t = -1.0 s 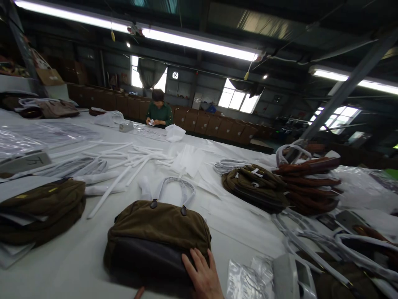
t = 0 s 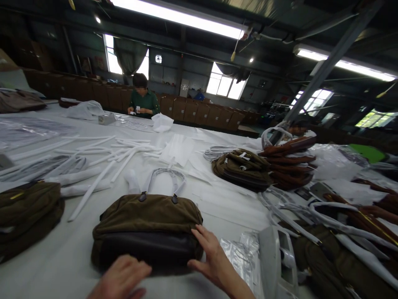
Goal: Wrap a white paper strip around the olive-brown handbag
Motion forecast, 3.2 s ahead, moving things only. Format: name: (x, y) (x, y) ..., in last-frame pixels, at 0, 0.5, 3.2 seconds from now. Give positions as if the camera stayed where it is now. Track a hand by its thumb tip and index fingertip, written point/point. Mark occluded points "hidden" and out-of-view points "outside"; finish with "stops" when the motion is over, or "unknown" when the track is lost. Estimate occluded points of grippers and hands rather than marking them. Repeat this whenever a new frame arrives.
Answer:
left hand: (138, 275)/(149, 250) (137, 253)/(140, 233) (137, 257)/(158, 245)
right hand: (190, 265)/(189, 231) (183, 263)/(186, 230) (163, 295)/(161, 269)

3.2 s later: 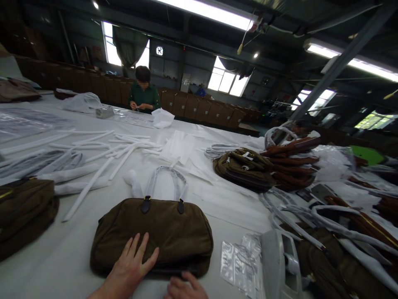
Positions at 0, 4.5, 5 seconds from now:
olive-brown handbag: (152, 237) (159, 222) (158, 227)
right hand: outside/(161, 277) (238, 216)/(235, 217) (239, 212)/(235, 214)

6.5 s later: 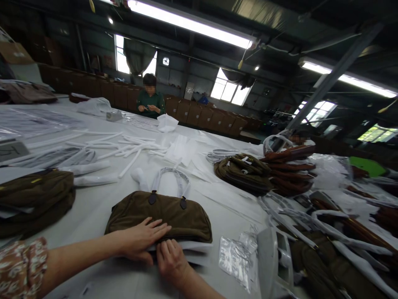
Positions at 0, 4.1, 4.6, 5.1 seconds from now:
olive-brown handbag: (160, 223) (162, 223) (164, 205) (163, 223)
folded white paper sheet: (185, 248) hidden hidden (162, 248)
left hand: (152, 261)/(171, 228) (158, 248)/(175, 239) unknown
right hand: (159, 251)/(159, 253) (182, 246)/(172, 236) unknown

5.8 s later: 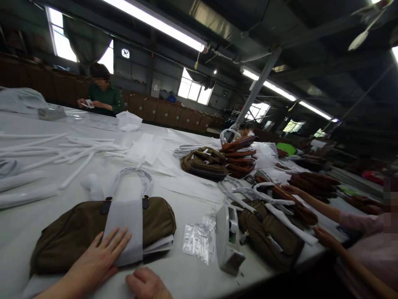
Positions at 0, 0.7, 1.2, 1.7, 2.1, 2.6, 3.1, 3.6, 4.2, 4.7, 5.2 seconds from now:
olive-brown handbag: (106, 235) (120, 228) (119, 223) (118, 222) (121, 222) (107, 229) (105, 233) (106, 233) (103, 232) (117, 225) (113, 223)
white paper strip: (124, 228) (122, 226) (121, 224) (121, 219) (123, 217) (120, 229) (122, 226) (121, 229) (120, 227) (124, 224) (124, 223)
piece of clear tape: hidden hidden hidden hidden hidden hidden hidden (238, 268) (199, 255) (114, 229) (107, 229)
left hand: (110, 259)/(132, 235) (113, 252)/(129, 232) (106, 253)/(110, 229) (109, 237)/(105, 217) (118, 265)/(122, 237) (120, 274)/(125, 244) (119, 272)/(124, 246) (119, 271)/(122, 247) (119, 269)/(126, 244) (121, 262)/(127, 238) (127, 257)/(127, 238)
right hand: (131, 286)/(133, 288) (129, 246)/(125, 250) (130, 232)/(129, 235) (117, 256)/(116, 237) (117, 257)/(116, 237) (174, 238)/(175, 221) (233, 236)/(233, 244) (237, 260)/(236, 264) (199, 252)/(197, 260) (120, 224)/(116, 230) (109, 235)/(113, 228)

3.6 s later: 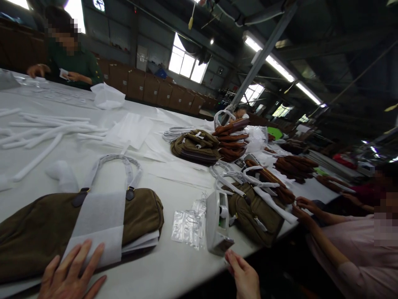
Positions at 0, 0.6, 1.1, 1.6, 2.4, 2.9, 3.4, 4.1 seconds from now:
olive-brown handbag: (81, 231) (75, 231) (92, 222) (88, 220) (81, 229) (80, 229) (79, 232) (90, 221)
piece of clear tape: (228, 253) (188, 247) (86, 230) (81, 227) (89, 229) stops
piece of clear tape: hidden hidden hidden hidden hidden (233, 236) (223, 259) (118, 220)
left hand: (100, 268)/(102, 244) (99, 267)/(105, 242) (101, 260)/(106, 236) (107, 255)/(105, 236) (97, 258)/(107, 245) (93, 258)/(105, 244) (92, 260)/(105, 245) (102, 253)/(106, 238)
right hand: (228, 248)/(226, 249) (189, 246)/(187, 251) (93, 223)/(88, 231) (82, 234)/(88, 226) (234, 214)/(232, 219) (233, 233)/(232, 236) (223, 256)/(220, 262) (123, 220)/(125, 226)

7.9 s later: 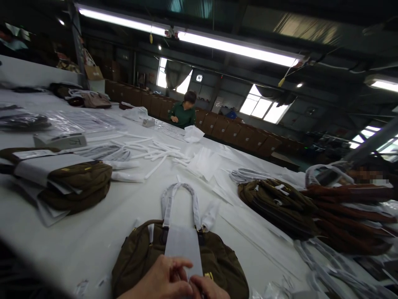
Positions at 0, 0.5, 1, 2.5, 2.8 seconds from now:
white hang tag with string: (188, 278) (182, 259) (177, 244) (173, 237) (173, 238)
left hand: (189, 285)/(194, 268) (170, 234)/(166, 247) (178, 208)/(174, 211) (162, 212)/(170, 202) (166, 214)/(171, 200)

